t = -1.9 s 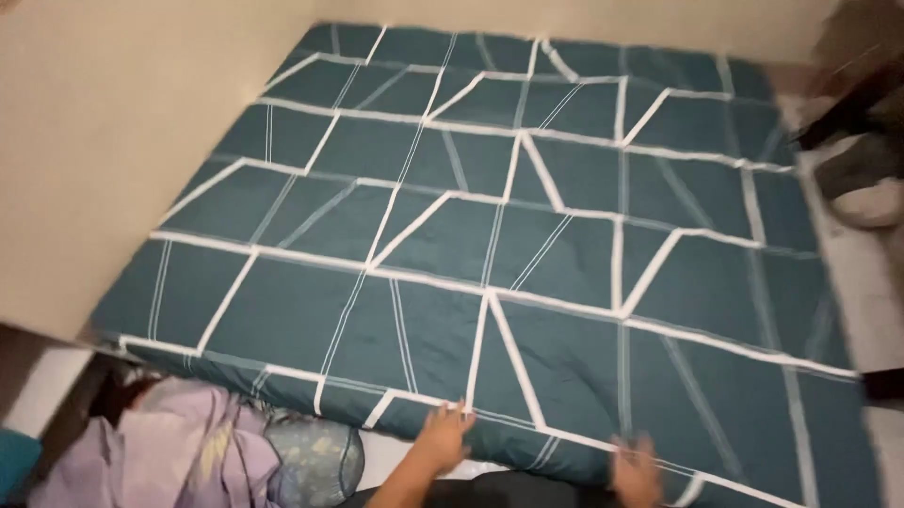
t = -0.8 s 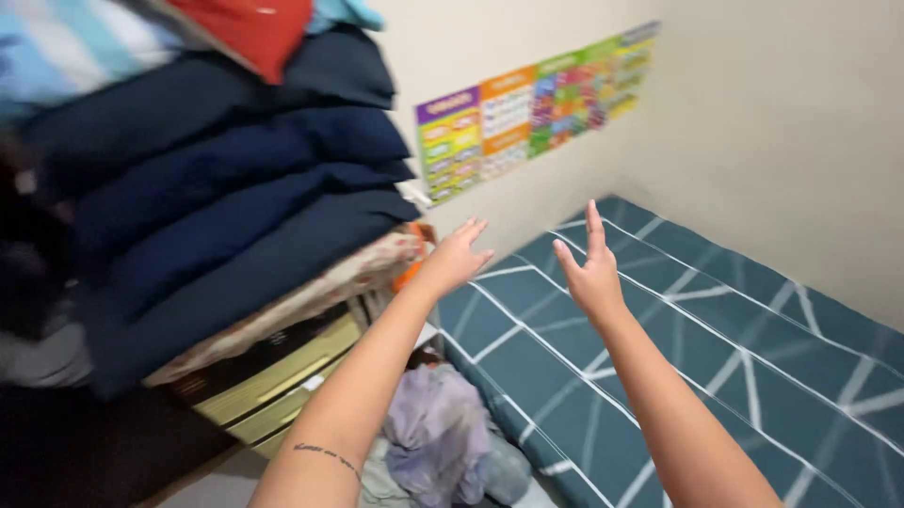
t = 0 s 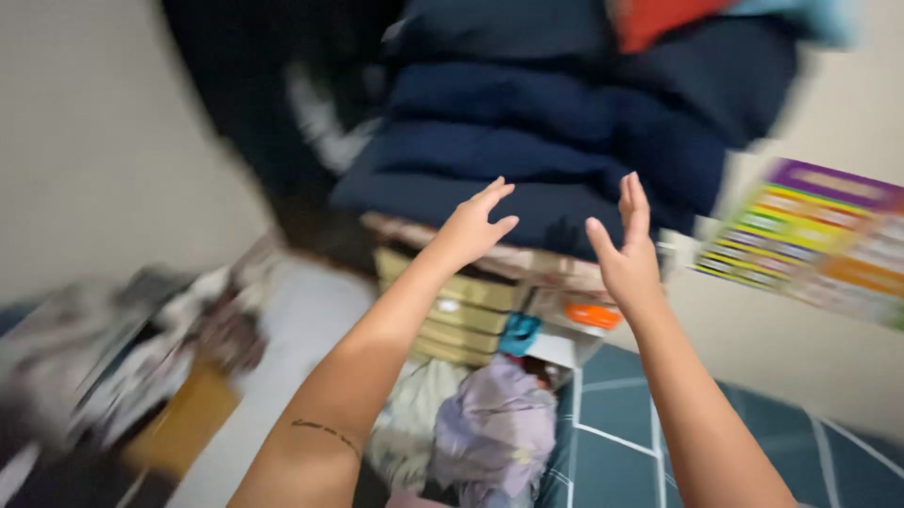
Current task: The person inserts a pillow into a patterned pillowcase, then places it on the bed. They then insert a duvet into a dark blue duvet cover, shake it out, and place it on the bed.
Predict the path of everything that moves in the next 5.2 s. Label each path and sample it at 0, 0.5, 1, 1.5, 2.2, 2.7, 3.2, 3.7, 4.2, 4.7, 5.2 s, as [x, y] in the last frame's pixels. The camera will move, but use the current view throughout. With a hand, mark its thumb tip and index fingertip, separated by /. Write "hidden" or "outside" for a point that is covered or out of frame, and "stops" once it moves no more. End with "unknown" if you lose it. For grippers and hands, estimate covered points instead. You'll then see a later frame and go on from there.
white and brown patterned pillowcase: [64, 346] [64, 346] [64, 346] [64, 346] [102, 306] [118, 321] [125, 334] [123, 349] [112, 348] [84, 354] [111, 257]
teal pillowcase with white lines: hidden [28, 285] [28, 285] [28, 285] [28, 285] [28, 285] [28, 285] [73, 281] [72, 260] [166, 314] [166, 314]
left hand: [513, 220]/[510, 185] [221, 286]/[211, 270] [75, 326]/[69, 315] [82, 327]/[66, 321] [86, 349]/[61, 363] [92, 357]/[46, 376] [90, 359]/[81, 352] [89, 376]/[81, 376] [79, 360]/[72, 365] [23, 347]/[44, 346] [138, 261]/[100, 260]
right hand: [590, 224]/[633, 176] [288, 245]/[297, 190] [124, 274]/[122, 239] [101, 272]/[94, 252] [89, 299]/[73, 288] [121, 312]/[111, 310] [88, 302]/[77, 304] [82, 319]/[78, 309] [66, 210]/[57, 208] [51, 297]/[51, 300] [119, 244]/[123, 245]

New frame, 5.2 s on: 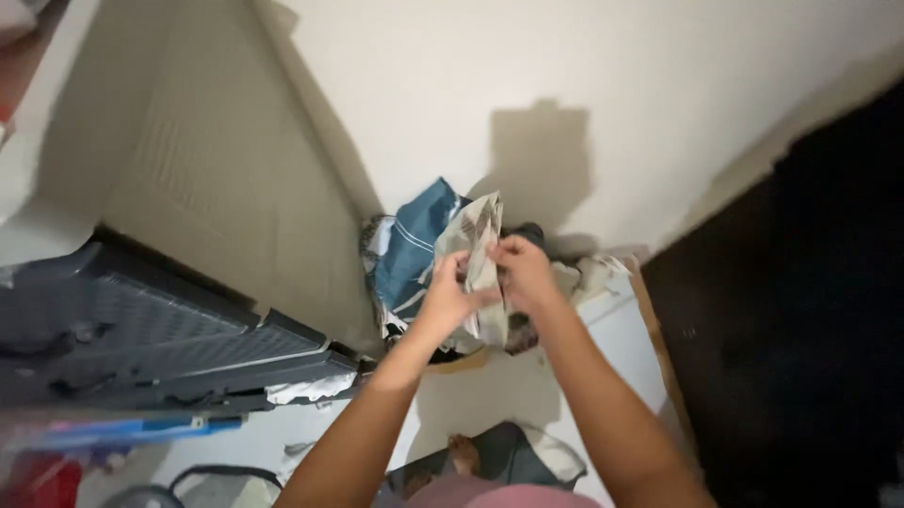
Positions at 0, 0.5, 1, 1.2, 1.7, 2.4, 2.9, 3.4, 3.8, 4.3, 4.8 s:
white and brown patterned pillowcase: [477, 261] [562, 374] [552, 505] outside outside outside outside outside outside outside outside
dark brown wooden door: [784, 325] [784, 325] [784, 325] [784, 325] [784, 325] [784, 325] [784, 325] [784, 325] [784, 325] [784, 325] [890, 363]
left hand: [490, 292]/[468, 255] [528, 278]/[530, 274] [587, 461]/[591, 464] [629, 480]/[631, 480] outside outside outside outside outside outside outside
right hand: [496, 250]/[497, 252] [665, 353]/[673, 351] [603, 492]/[612, 487] outside outside unknown

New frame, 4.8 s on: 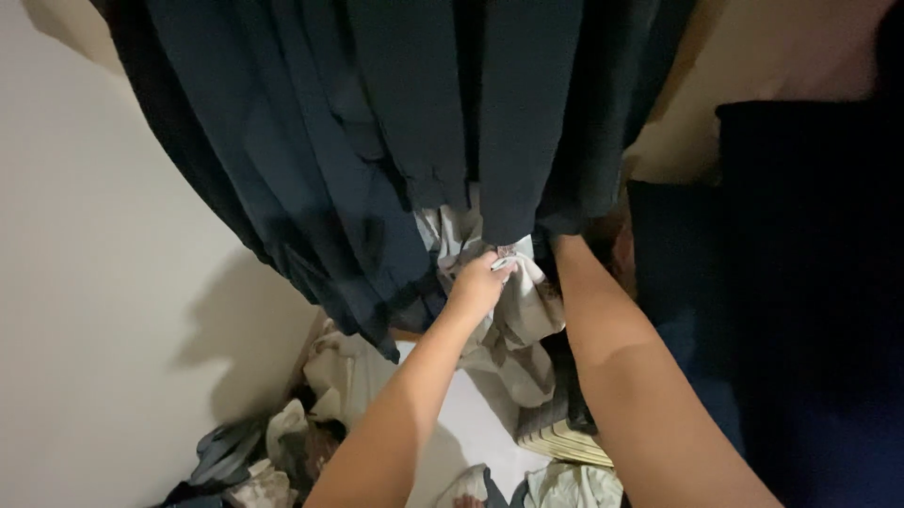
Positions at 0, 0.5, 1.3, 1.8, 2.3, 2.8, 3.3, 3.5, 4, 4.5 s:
white and brown patterned pillowcase: [520, 313] [515, 334] [480, 394] [496, 431] [515, 437] [583, 491] outside outside outside [568, 479]
dark brown wooden door: [410, 183] [416, 203] [380, 230] [376, 249] [363, 423] outside stops
left hand: [515, 263]/[506, 265] [510, 281]/[503, 282] [496, 325]/[493, 317] [505, 339]/[500, 332] [518, 341]/[515, 326] [544, 389]/[534, 377] [552, 467]/[539, 403] [608, 494]/[604, 461] [545, 398]/[555, 387] [442, 337]/[441, 333]
right hand: [543, 174]/[542, 172] [551, 232]/[549, 226] [487, 319]/[503, 297] [500, 294]/[540, 247] [530, 351]/[511, 343] [648, 407]/[640, 401] [633, 486]/[616, 455] outside/[612, 484] [716, 477]/[712, 454] outside/[727, 490]

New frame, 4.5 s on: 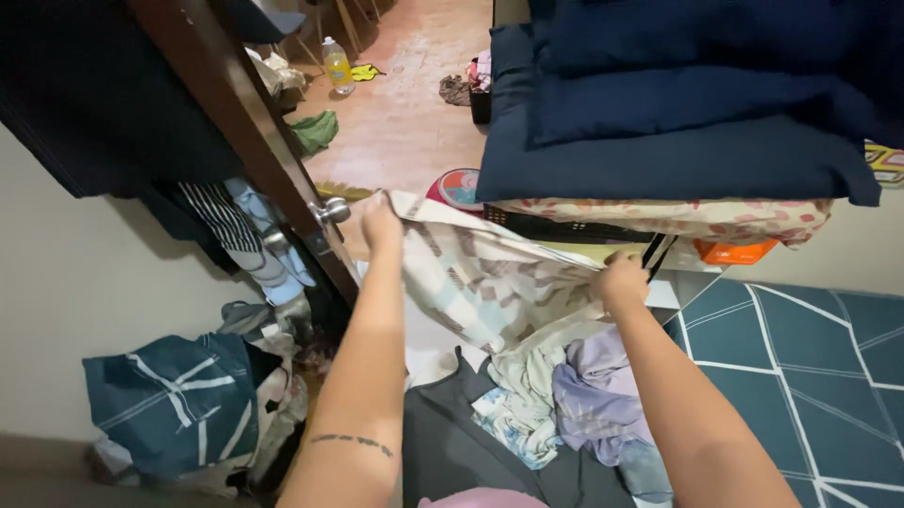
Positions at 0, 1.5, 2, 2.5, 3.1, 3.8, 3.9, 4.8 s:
white and brown patterned pillowcase: [494, 279] [448, 288] [526, 304] [665, 356] [675, 357] [670, 296] [672, 277] [658, 138]
left hand: [381, 194]/[383, 198] [418, 217]/[427, 201] [459, 237]/[469, 220] [562, 343]/[567, 341] [652, 298]/[639, 299] [692, 244]/[675, 191] [693, 225]/[672, 167] outside
right hand: [594, 278]/[607, 260] [486, 222]/[482, 211] [607, 322]/[603, 323] [731, 328]/[719, 310] [711, 329]/[693, 314] [690, 253]/[676, 237] [687, 228]/[672, 215] outside

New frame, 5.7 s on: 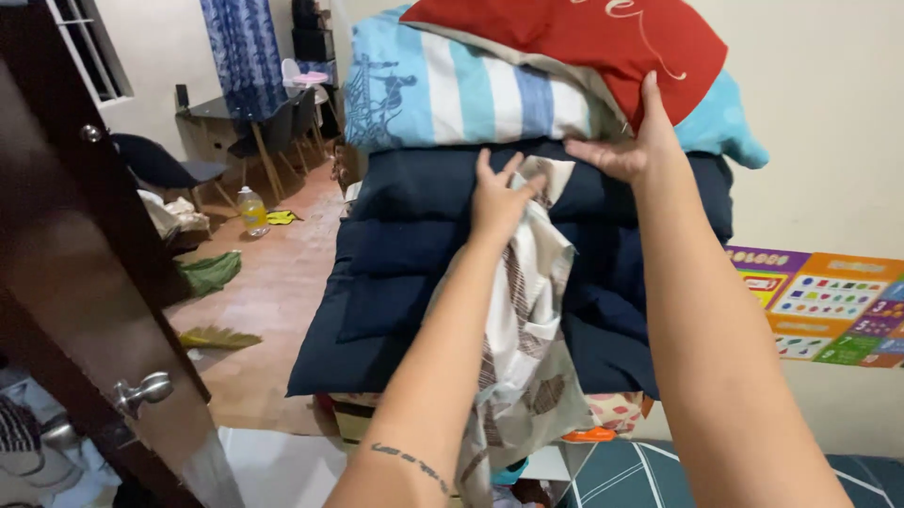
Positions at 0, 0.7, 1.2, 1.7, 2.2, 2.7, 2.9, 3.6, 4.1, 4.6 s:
white and brown patterned pillowcase: [525, 325] [498, 384] outside outside outside outside outside outside outside outside
bundle of red and blue striped pillows: [544, 78] [525, 167] outside outside outside outside stops
left hand: [544, 175]/[486, 146] [619, 277]/[606, 238] [754, 434]/[752, 408] outside outside outside outside outside outside [644, 470]/[653, 466]

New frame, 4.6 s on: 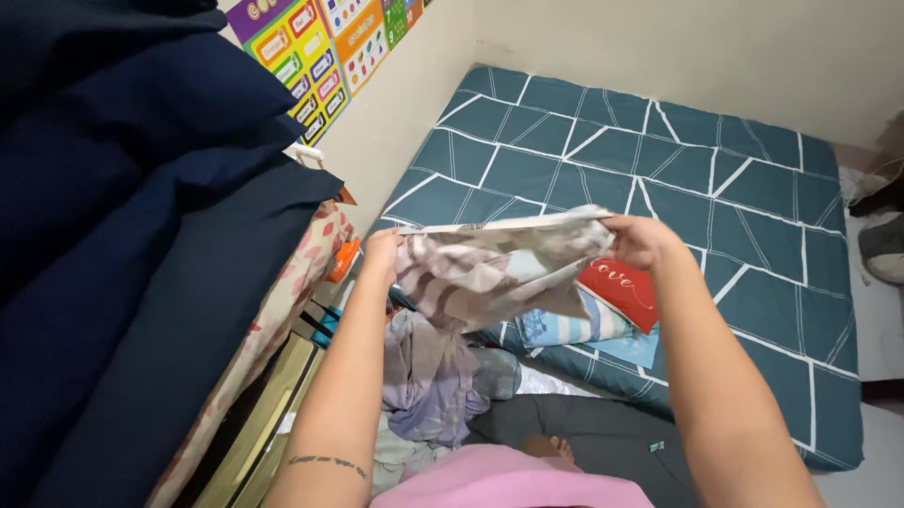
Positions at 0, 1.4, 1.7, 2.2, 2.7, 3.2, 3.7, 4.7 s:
white and brown patterned pillowcase: [501, 268] [468, 260] [481, 250] [445, 210] [344, 222] [368, 229] [360, 286] [507, 323]
dark navy pillow: [92, 35] [92, 35] [92, 35] [92, 35] outside outside [552, 133] [592, 319]
left hand: [403, 236]/[404, 227] [363, 254]/[356, 246] [360, 244]/[360, 240] [340, 170]/[336, 131] [258, 108]/[249, 69] [278, 128]/[271, 90] [357, 135]/[383, 129] [582, 231]/[583, 237]
right hand: [603, 218]/[594, 216] [563, 223]/[545, 205] [592, 207]/[595, 194] [546, 169]/[534, 130] outside outside [763, 64]/[725, 44] [623, 338]/[648, 316]

